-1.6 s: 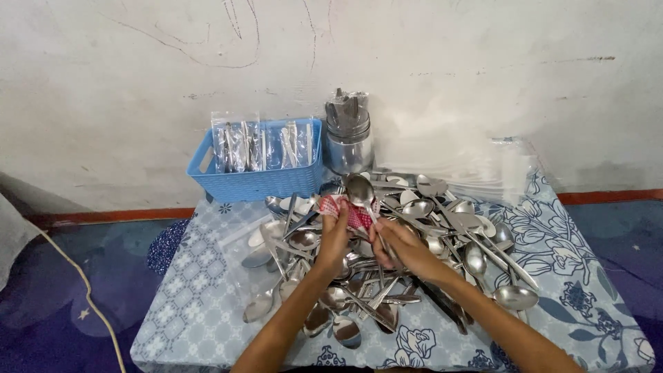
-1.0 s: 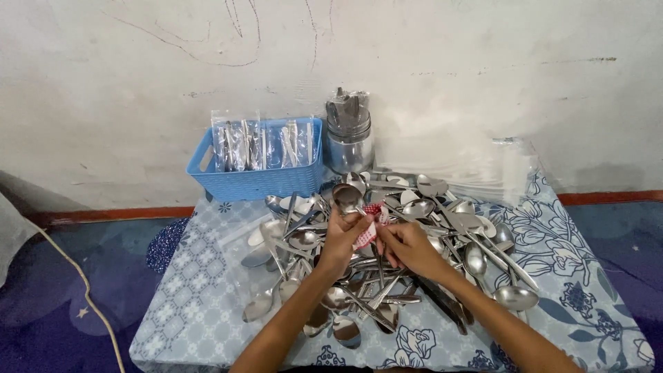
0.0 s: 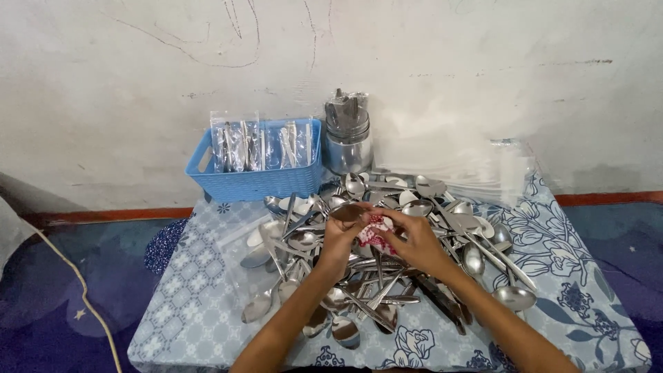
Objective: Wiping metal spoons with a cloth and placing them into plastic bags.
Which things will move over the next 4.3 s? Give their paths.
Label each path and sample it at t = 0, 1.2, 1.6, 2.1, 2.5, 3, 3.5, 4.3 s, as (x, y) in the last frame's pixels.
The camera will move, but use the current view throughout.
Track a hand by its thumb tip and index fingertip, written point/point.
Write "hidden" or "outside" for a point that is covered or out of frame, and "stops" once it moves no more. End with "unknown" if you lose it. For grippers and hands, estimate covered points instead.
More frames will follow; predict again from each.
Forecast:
red and white checkered cloth: (377, 233) (412, 190) (421, 205) (402, 198) (399, 198) (411, 204) (416, 204) (398, 214)
metal spoon: (351, 217) (370, 200) (380, 202) (381, 201) (383, 199) (400, 212) (390, 222) (380, 224)
left hand: (369, 213)/(369, 207) (370, 216)/(380, 227) (375, 223)/(384, 237) (375, 222)/(381, 236) (375, 223)/(379, 239) (380, 236)/(377, 247) (372, 233)/(368, 239) (377, 233)/(369, 233)
right hand: (381, 235)/(373, 214) (424, 187)/(419, 192) (402, 189)/(412, 205) (440, 185)/(400, 180) (397, 214)/(404, 185) (399, 219)/(407, 216) (417, 207)/(418, 210) (391, 214)/(388, 206)

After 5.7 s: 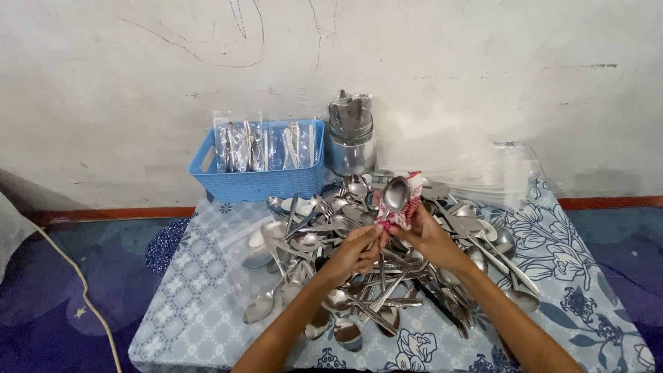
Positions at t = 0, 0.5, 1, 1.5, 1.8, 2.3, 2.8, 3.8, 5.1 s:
red and white checkered cloth: (401, 207) (404, 206) (397, 203) (402, 206) (410, 207) (404, 208) (410, 203) (394, 219) (381, 244)
metal spoon: (392, 207) (384, 202) (388, 218) (395, 228) (395, 231) (391, 222) (394, 219) (406, 194) (352, 198)
left hand: (378, 221)/(381, 245) (375, 219)/(381, 242) (387, 233)/(391, 254) (391, 233)/(391, 256) (390, 238)/(388, 261) (376, 235)/(370, 241) (383, 232)/(380, 243) (393, 244)/(389, 260) (364, 209)/(379, 213)
right hand: (386, 234)/(394, 198) (428, 194)/(402, 193) (396, 219)/(399, 209) (398, 212)/(403, 212) (404, 211)/(415, 213) (416, 214)/(403, 204) (417, 208)/(411, 199) (395, 213)/(392, 233) (381, 235)/(390, 256)

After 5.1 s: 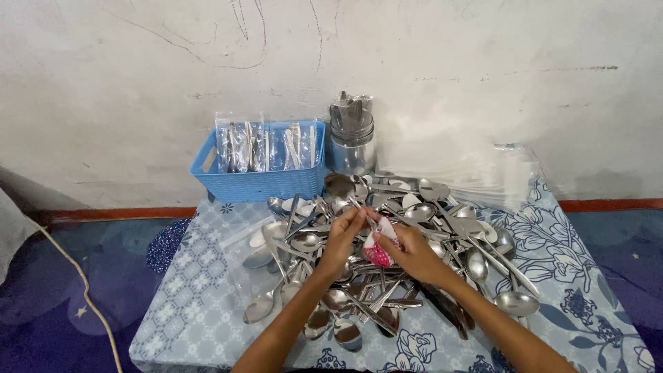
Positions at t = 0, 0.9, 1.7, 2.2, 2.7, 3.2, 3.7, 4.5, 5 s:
red and white checkered cloth: (379, 243) (390, 207) (420, 186) (389, 213) (400, 208) (404, 208) (387, 231) (393, 237) (382, 228)
metal spoon: (350, 198) (383, 215) (395, 210) (378, 219) (385, 217) (365, 206) (359, 195) (419, 195) (395, 211)
left hand: (362, 209)/(377, 213) (376, 225)/(380, 239) (377, 224)/(380, 240) (380, 224)/(373, 231) (378, 226)/(372, 228) (365, 216)/(371, 232) (391, 228)/(364, 227) (386, 232)/(383, 218) (370, 216)/(375, 216)
right hand: (379, 235)/(388, 256) (396, 219)/(392, 211) (427, 190)/(425, 182) (392, 214)/(392, 207) (403, 206)/(401, 198) (411, 197)/(408, 192) (394, 215)/(386, 210) (420, 191)/(420, 190) (390, 219)/(392, 218)

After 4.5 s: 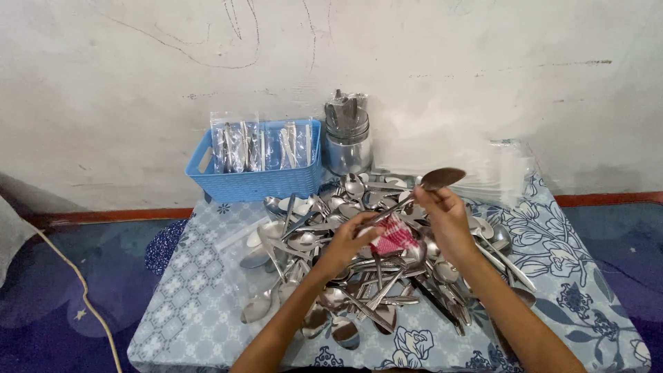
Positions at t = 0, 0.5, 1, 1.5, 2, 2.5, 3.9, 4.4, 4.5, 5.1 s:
red and white checkered cloth: (392, 236) (380, 226) (378, 240) (372, 237) (352, 219) (355, 218) (368, 227) (367, 225) (362, 222) (353, 230)
metal spoon: (416, 194) (393, 210) (389, 216) (410, 200) (379, 216) (389, 208) (382, 222) (380, 220) (381, 220) (407, 216)
left hand: (384, 231)/(381, 217) (368, 215)/(373, 215) (387, 237)/(376, 218) (385, 231)/(372, 222) (345, 197)/(347, 195) (339, 205)/(344, 202) (365, 221)/(370, 217) (357, 223)/(369, 215) (359, 221)/(367, 211) (319, 216)/(283, 197)
right hand: (418, 190)/(418, 188) (388, 218)/(390, 217) (377, 230)/(379, 222) (403, 199)/(405, 198) (387, 224)/(382, 221) (393, 217)/(396, 224) (402, 228)/(393, 220) (393, 222)/(390, 221) (394, 218)/(391, 217) (415, 206)/(413, 203)

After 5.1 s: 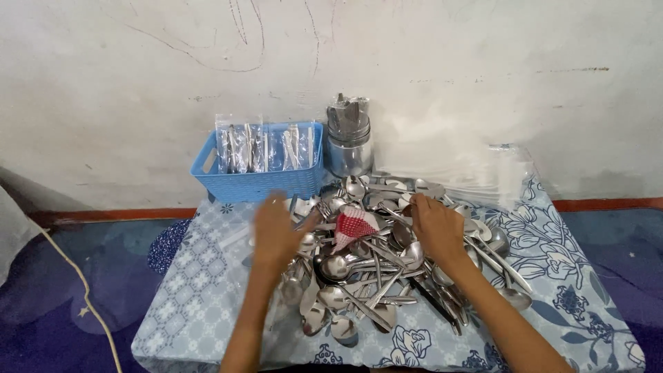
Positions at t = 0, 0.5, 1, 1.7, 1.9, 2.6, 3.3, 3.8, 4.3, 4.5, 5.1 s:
metal spoon: (408, 214) (402, 226) (403, 225) (404, 225) (410, 203) (404, 158) (398, 183) (382, 194) (379, 220) (379, 223) (384, 239)
clear zip bag with spoons: (267, 263) (266, 267) (280, 236) (349, 190) (349, 197) (353, 214) (389, 242) (388, 233) (388, 240) stops
left hand: (321, 213)/(286, 194) (282, 218)/(228, 218) (321, 225)/(266, 188) (372, 202)/(346, 149) (372, 208)/(347, 162) (403, 194)/(354, 146) (406, 182)/(392, 174) (380, 186)/(384, 180) (370, 186)/(378, 184) stops
right hand: (416, 205)/(414, 202) (409, 210)/(408, 209) (408, 211)/(408, 210) (410, 208)/(412, 204) (424, 194)/(420, 187) (438, 169)/(441, 156) (394, 158)/(402, 159) (395, 150)/(398, 151) (375, 174)/(377, 168) (373, 178)/(375, 170) (375, 199)/(379, 186)

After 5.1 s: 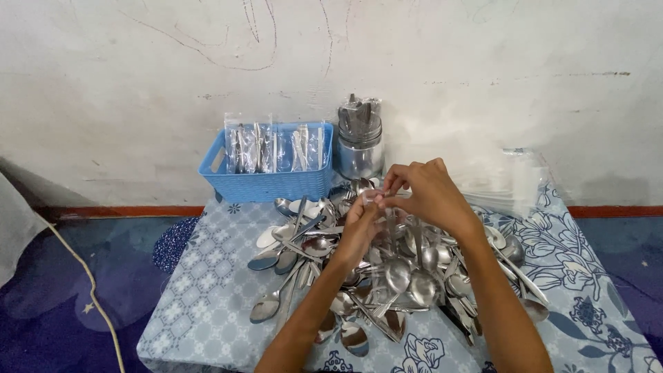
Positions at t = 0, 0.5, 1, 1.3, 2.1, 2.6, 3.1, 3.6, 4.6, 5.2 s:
metal spoon: (395, 249) (395, 255) (389, 259) (387, 259) (393, 264) (381, 258) (371, 255) (369, 259) (372, 249) (374, 245)
clear zip bag with spoons: (402, 252) (403, 252) (399, 252) (399, 251) (401, 251) (394, 251) (388, 246) (383, 242) (384, 233) (386, 232)
left hand: (378, 194)/(385, 192) (381, 195)/(388, 195) (380, 194)/(388, 192) (372, 188)/(384, 192) (377, 197)/(389, 196) (371, 191)/(386, 192) (375, 193)/(374, 186) (392, 204)/(383, 196) (387, 194)/(382, 187) (386, 193)/(379, 188)
right hand: (387, 207)/(390, 194) (393, 211)/(386, 195) (393, 210)/(382, 179) (391, 210)/(379, 173) (401, 218)/(376, 192) (380, 210)/(379, 167) (419, 205)/(417, 201) (416, 199)/(407, 200) (413, 193)/(409, 195) (412, 195)/(405, 191)

